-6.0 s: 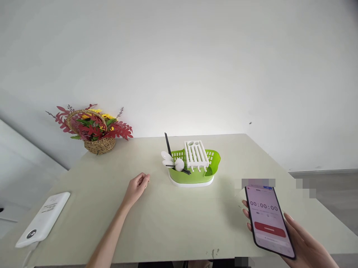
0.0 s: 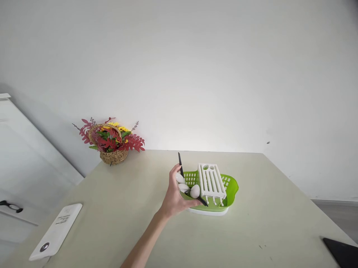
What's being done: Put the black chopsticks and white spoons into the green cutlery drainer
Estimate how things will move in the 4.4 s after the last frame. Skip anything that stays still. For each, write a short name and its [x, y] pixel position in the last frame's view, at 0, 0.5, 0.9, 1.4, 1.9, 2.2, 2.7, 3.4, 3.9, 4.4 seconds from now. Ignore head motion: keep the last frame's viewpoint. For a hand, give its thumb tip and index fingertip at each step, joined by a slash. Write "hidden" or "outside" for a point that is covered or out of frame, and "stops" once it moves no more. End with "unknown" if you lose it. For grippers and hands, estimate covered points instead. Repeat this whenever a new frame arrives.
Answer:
bunch of black chopsticks: [201, 200] [201, 200] [201, 200] [198, 196] [198, 200] [198, 202] [168, 172] [138, 205] [139, 204] [126, 214]
left hand: [201, 202]/[181, 166] [198, 202]/[188, 169] [199, 204]/[193, 172] [197, 197]/[202, 190] [195, 199]/[201, 198] [198, 205]/[202, 200] [145, 163]/[155, 169] [149, 175]/[149, 180] [148, 180]/[147, 181] [137, 193]/[135, 192]

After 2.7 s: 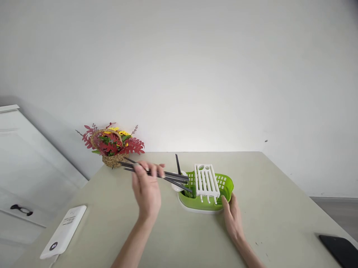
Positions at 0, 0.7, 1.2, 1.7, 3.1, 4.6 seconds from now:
bunch of black chopsticks: [158, 174] [139, 205] [139, 205] [127, 215] [126, 225] [126, 225]
bunch of white spoons: [180, 183] [180, 183] [180, 183] [180, 183] [190, 179] [154, 167]
left hand: [140, 167]/[150, 172] [149, 177]/[149, 182] [148, 182]/[148, 182] [138, 194]/[137, 194] [191, 181]/[191, 169] [149, 154]/[148, 159]

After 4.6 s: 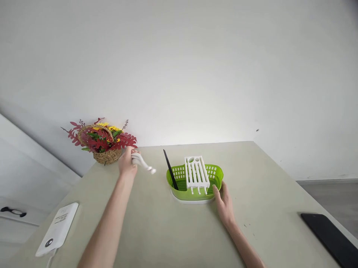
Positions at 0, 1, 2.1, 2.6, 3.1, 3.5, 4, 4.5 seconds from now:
pair of black chopsticks: [171, 170] [171, 170] [155, 162] [109, 191] [108, 214] [107, 219] stops
bunch of white spoons: [141, 162] [128, 218] [130, 210] stops
left hand: [138, 149]/[138, 154] [143, 184]/[142, 191] [147, 151]/[154, 154] [112, 191]/[114, 190] [112, 194]/[113, 194] [117, 211]/[107, 210] [133, 185]/[131, 179] [199, 182]/[199, 163]

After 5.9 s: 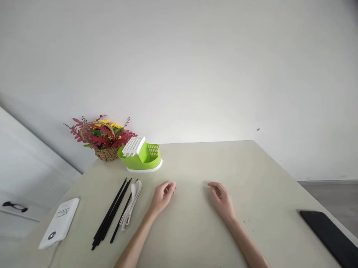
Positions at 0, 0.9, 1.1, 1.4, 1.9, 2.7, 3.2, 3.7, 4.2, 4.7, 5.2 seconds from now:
bunch of black chopsticks: [112, 213] [112, 213] [112, 213] [112, 213] [112, 213] [115, 206] [110, 202] [146, 199] [181, 203] [179, 213] [179, 213]
left hand: [175, 183]/[174, 192] [177, 188]/[173, 199] [177, 191]/[173, 201] [178, 191]/[173, 201] [178, 194]/[175, 203] [121, 208]/[110, 206] [107, 211]/[108, 208] [144, 205]/[146, 204] [177, 206]/[177, 201] [166, 204]/[162, 194] [137, 202]/[128, 203]
right hand: [212, 189]/[209, 186] [213, 212]/[208, 206] [214, 213]/[208, 208] [214, 212]/[208, 208] stops

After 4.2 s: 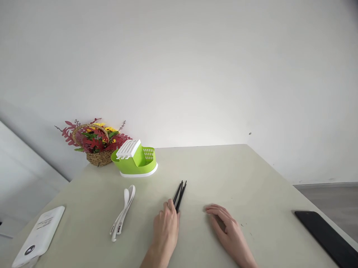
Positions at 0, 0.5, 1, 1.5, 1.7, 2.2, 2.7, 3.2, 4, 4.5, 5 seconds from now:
green cutlery drainer: [135, 159] [135, 159] [135, 159] [135, 159] [135, 159] [135, 159] [135, 159] [135, 159] [146, 158] [186, 160] [191, 160]
bunch of black chopsticks: [176, 208] [174, 219] stops
bunch of white spoons: [123, 211] [123, 211] [127, 206] [129, 201] [153, 198] [213, 211] [212, 215] [207, 220] stops
left hand: [173, 213]/[172, 207] [161, 209]/[156, 199] [130, 209]/[120, 211] [133, 204]/[131, 212] [157, 205]/[155, 213] [211, 220]/[210, 221] [204, 216]/[199, 204] [128, 150]/[127, 142] [139, 148]/[141, 143] [189, 151]/[185, 144] [194, 151]/[190, 144]
right hand: [212, 216]/[207, 216] [212, 217]/[207, 216] [213, 217]/[206, 216] [213, 217]/[207, 216] [213, 216]/[207, 215] [228, 214]/[227, 206] [224, 210]/[227, 205] [226, 209]/[229, 204] stops

